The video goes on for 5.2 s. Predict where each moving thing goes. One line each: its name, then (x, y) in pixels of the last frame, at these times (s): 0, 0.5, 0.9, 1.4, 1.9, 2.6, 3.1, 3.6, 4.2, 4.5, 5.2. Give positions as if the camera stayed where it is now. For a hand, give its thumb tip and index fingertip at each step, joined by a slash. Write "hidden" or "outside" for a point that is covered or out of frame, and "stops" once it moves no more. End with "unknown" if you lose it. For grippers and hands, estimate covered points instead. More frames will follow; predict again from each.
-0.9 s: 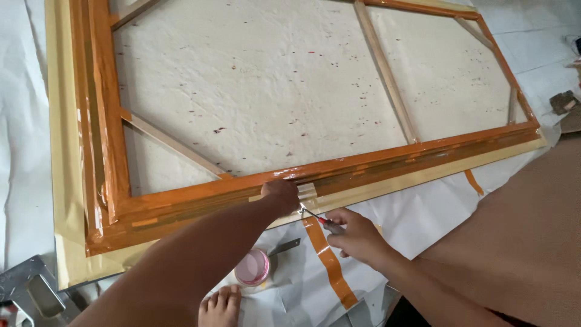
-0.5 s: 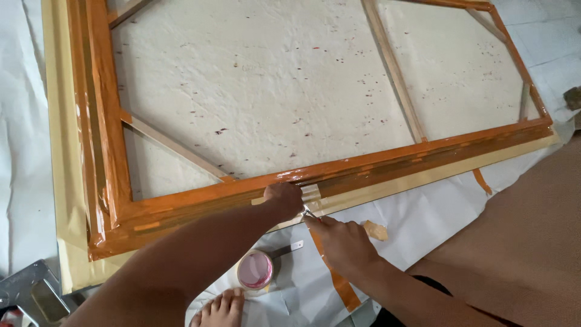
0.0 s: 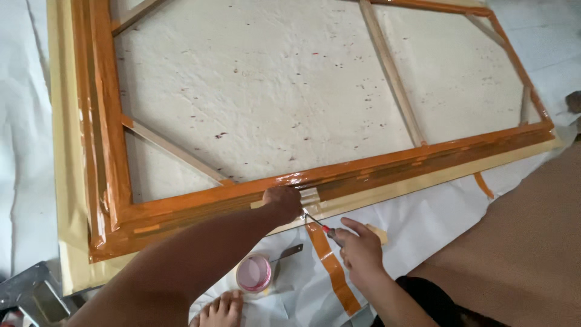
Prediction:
screwdriver with grey and red handle: (330, 231) (389, 210) (387, 228) (366, 267) (378, 270) stops
left hand: (304, 211)/(291, 199) (288, 240)/(304, 215) (274, 214)/(287, 210) (300, 206)/(294, 209) (275, 235)/(278, 219) (273, 240)/(279, 212) (273, 243)/(273, 234) (267, 239)/(290, 234) (267, 236)/(299, 229) (267, 237)/(299, 231) (285, 236)/(283, 220)
right hand: (337, 231)/(341, 220) (383, 210)/(374, 212) (373, 226)/(365, 222) (360, 271)/(357, 258) (324, 223)/(318, 240) (315, 212)/(309, 232) (319, 213)/(308, 226) (316, 216)/(313, 219) (345, 215)/(332, 209) (328, 212)/(309, 201) (348, 206)/(337, 214)

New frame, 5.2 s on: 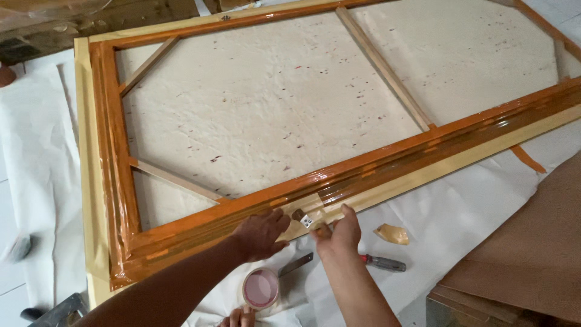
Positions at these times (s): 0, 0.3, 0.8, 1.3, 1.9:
thin metal cutter blade: (296, 264) (296, 264) (296, 264) (296, 264) (304, 273)
left hand: (288, 244)/(285, 228) (280, 233)/(285, 220) (233, 185)/(237, 171) (236, 219)/(234, 223) (292, 262)/(294, 255)
right hand: (346, 202)/(342, 214) (288, 204)/(282, 195) (274, 205)/(271, 189) (259, 223)/(255, 225) (316, 276)/(317, 273)

